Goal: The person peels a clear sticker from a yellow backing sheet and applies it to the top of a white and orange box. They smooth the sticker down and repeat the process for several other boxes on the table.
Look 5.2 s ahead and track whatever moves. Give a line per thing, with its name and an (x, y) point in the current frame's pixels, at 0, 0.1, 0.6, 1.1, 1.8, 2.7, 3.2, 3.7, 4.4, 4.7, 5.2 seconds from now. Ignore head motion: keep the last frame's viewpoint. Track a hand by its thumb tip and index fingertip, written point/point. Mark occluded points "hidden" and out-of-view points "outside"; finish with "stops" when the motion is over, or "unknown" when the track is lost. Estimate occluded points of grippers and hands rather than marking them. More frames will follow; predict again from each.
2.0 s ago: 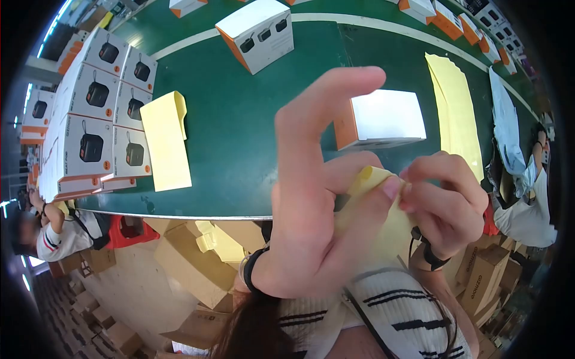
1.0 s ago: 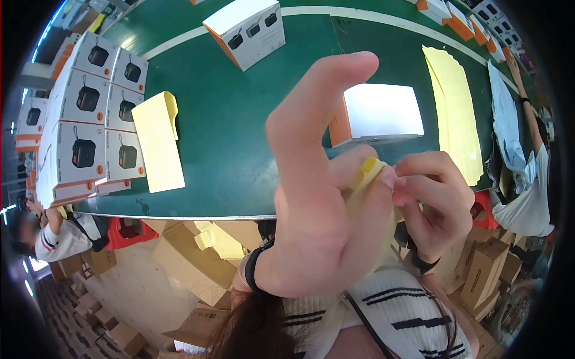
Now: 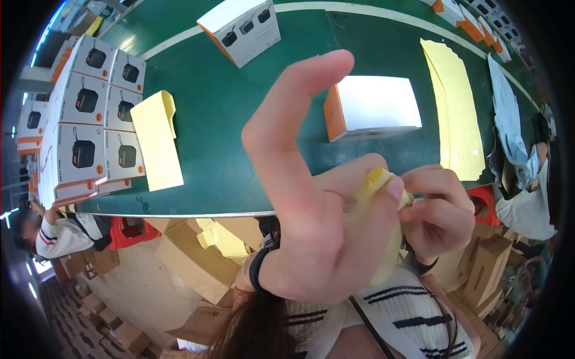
yellow backing sheet: (386, 224) (386, 220) (327, 149) (350, 205) (359, 182) (342, 195) (313, 163) (268, 134) (363, 226) (361, 232) (373, 255)
white and orange speaker box: (373, 108) (373, 108) (373, 108) (373, 108) (373, 108) (362, 99) outside outside stops
white and orange speaker box: (240, 29) (240, 29) (240, 29) (240, 29) (240, 29) (240, 29) (240, 29) (217, 28) (349, 158) stops
left hand: (364, 182)/(326, 84) (360, 176)/(337, 87) (339, 156)/(358, 108) (336, 157)/(339, 115) (343, 159)/(363, 111) (335, 161)/(365, 122) (258, 84)/(278, 63) (191, 127)/(182, 121) (337, 192)/(336, 179) (340, 192)/(340, 197) (357, 204)/(363, 201)
right hand: (391, 212)/(396, 202) (393, 200)/(397, 192) (402, 162)/(408, 158) (361, 184)/(360, 165) (400, 167)/(404, 162) (371, 130)/(405, 76) outside (244, 40)/(217, 6) (368, 210)/(391, 158) (366, 214)/(380, 189) (378, 217)/(376, 201)

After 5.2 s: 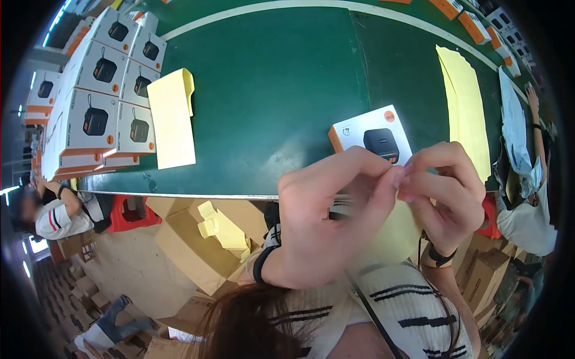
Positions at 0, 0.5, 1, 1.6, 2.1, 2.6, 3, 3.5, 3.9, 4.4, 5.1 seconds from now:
yellow backing sheet: (394, 232) (394, 226) (321, 234) (320, 246) (325, 256) (370, 246) (365, 256) (363, 230) (359, 219) (357, 218) (227, 170)
white and orange speaker box: (372, 138) (372, 138) (372, 138) (374, 155) (375, 156) (370, 116) (370, 116) (370, 116) (370, 116) (369, 116) outside
clear round sticker: (400, 178) (398, 171) (400, 134) (400, 103) (403, 121) (406, 143) (408, 165) (392, 150) (382, 140) (374, 137) hidden
left hand: (380, 180)/(386, 175) (382, 170)/(385, 170) (318, 172)/(316, 168) (337, 199)/(332, 184) (371, 214)/(379, 149) (392, 170)/(401, 132) (387, 171)/(393, 162) (365, 170)/(367, 141) (349, 160)/(363, 139) (349, 162)/(365, 141) (156, 126)/(150, 110)
right hand: (397, 196)/(398, 177) (402, 183)/(401, 169) (456, 181)/(469, 156) (388, 200)/(400, 111) (401, 171)/(411, 108) (473, 245)/(425, 163) (431, 184)/(421, 130) (408, 164)/(417, 152) (394, 162)/(399, 148) (389, 152)/(394, 130) outside

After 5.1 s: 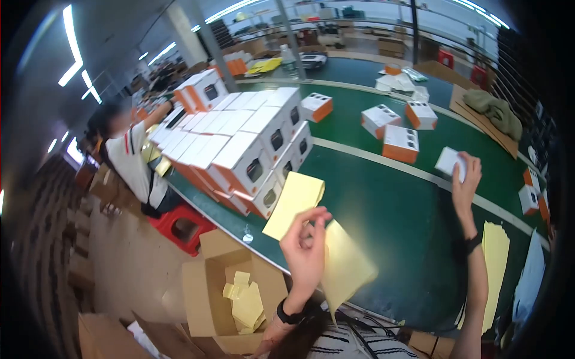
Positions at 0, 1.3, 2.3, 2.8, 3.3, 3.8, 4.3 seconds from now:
yellow backing sheet: (344, 265) (439, 253) (428, 253) (431, 259) (428, 276) (417, 264) (414, 262)
white and orange speaker box: (451, 163) (512, 207) stops
left hand: (320, 219)/(322, 209) (430, 270)/(448, 244) (430, 270)/(432, 259) (423, 275)/(428, 266) (422, 274)/(429, 265) (410, 257)/(393, 218) (405, 276)/(407, 267)
right hand: (459, 166)/(462, 155) (448, 270)/(468, 250) (433, 280)/(439, 267) (430, 281)/(434, 267) (431, 284)/(435, 272) (434, 283)/(438, 273) (425, 292)/(434, 282)

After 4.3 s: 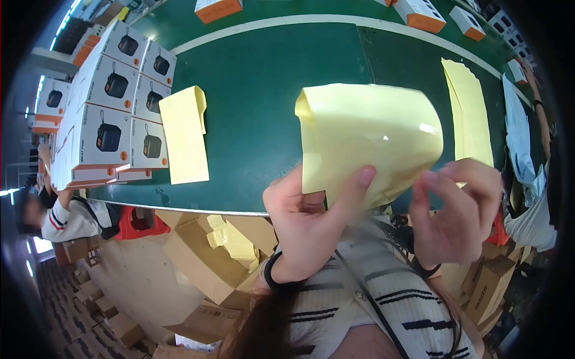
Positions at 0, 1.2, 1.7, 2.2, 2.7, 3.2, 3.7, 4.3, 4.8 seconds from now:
yellow backing sheet: (368, 144) (363, 120) (360, 100) (371, 120) (369, 142) (370, 150) (365, 138) (376, 156) (372, 149)
left hand: (362, 176)/(357, 157) (341, 90)/(333, 71) (332, 74)/(328, 67) (353, 97)/(344, 81) (379, 143)/(379, 136) (376, 146)/(376, 136) (362, 144)/(368, 133) (378, 157)/(381, 144) (353, 171)/(349, 128)
right hand: (410, 187)/(422, 176) (455, 124)/(480, 113) (340, 209)/(343, 199) (403, 118)/(412, 95) (392, 143)/(404, 122) (394, 138)/(401, 122) (387, 131)/(397, 116) (400, 146)/(410, 129) (426, 147)/(411, 55)

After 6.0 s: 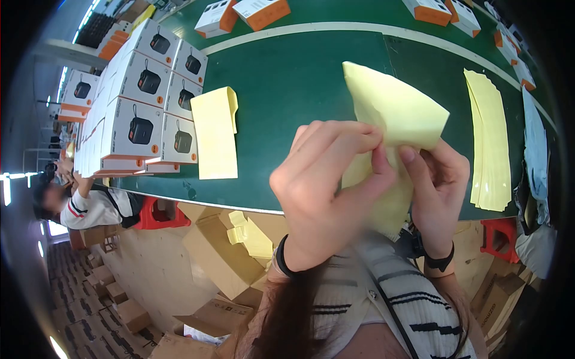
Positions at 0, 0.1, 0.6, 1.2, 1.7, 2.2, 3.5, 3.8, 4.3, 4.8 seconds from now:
yellow backing sheet: (394, 130) (392, 130) (389, 127) (386, 109) (379, 106) (394, 109) (388, 108) (392, 100) (421, 92) (419, 102)
left hand: (364, 158)/(367, 137) (361, 156)/(363, 136) (361, 156)/(362, 140) (379, 153)/(381, 129) (405, 169)/(401, 139) (398, 167)/(394, 139) (379, 156)/(385, 136) (384, 154)/(391, 126) (410, 137)/(414, 116) (395, 129)/(399, 119)
right hand: (399, 152)/(393, 136) (397, 154)/(391, 138) (395, 157)/(390, 139) (431, 150)/(411, 112) (422, 156)/(412, 137) (427, 161)/(412, 142) (408, 159)/(403, 134) (417, 156)/(410, 133) (430, 147)/(426, 136) (439, 142)/(457, 100)

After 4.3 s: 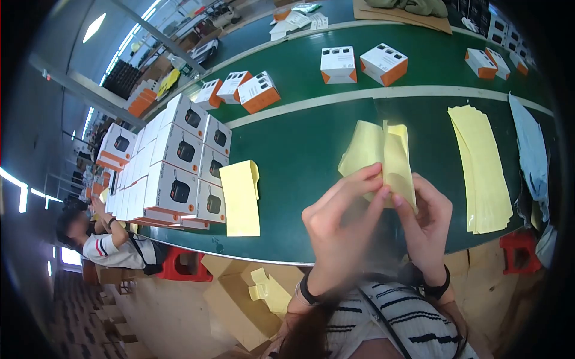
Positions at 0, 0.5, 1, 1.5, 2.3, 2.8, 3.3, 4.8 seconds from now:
yellow backing sheet: (382, 157) (381, 165) (373, 151) (360, 156) (352, 189) (347, 190) (345, 196) (301, 168)
clear round sticker: hidden hidden hidden (429, 217) (400, 227) (397, 226) hidden (385, 214)
left hand: (378, 192)/(377, 176) (365, 189)/(364, 181) (397, 214)/(405, 201) (356, 179)/(352, 160) (368, 198)/(364, 184) (354, 199)/(351, 182) (318, 198)/(311, 189) (324, 195)/(299, 166)
right hand: (394, 196)/(389, 188) (402, 190)/(414, 153) (397, 163)/(418, 118) (389, 186)/(391, 142) (376, 200)/(367, 182) (371, 196)/(364, 184) (369, 175)/(363, 161) (333, 211)/(332, 202)

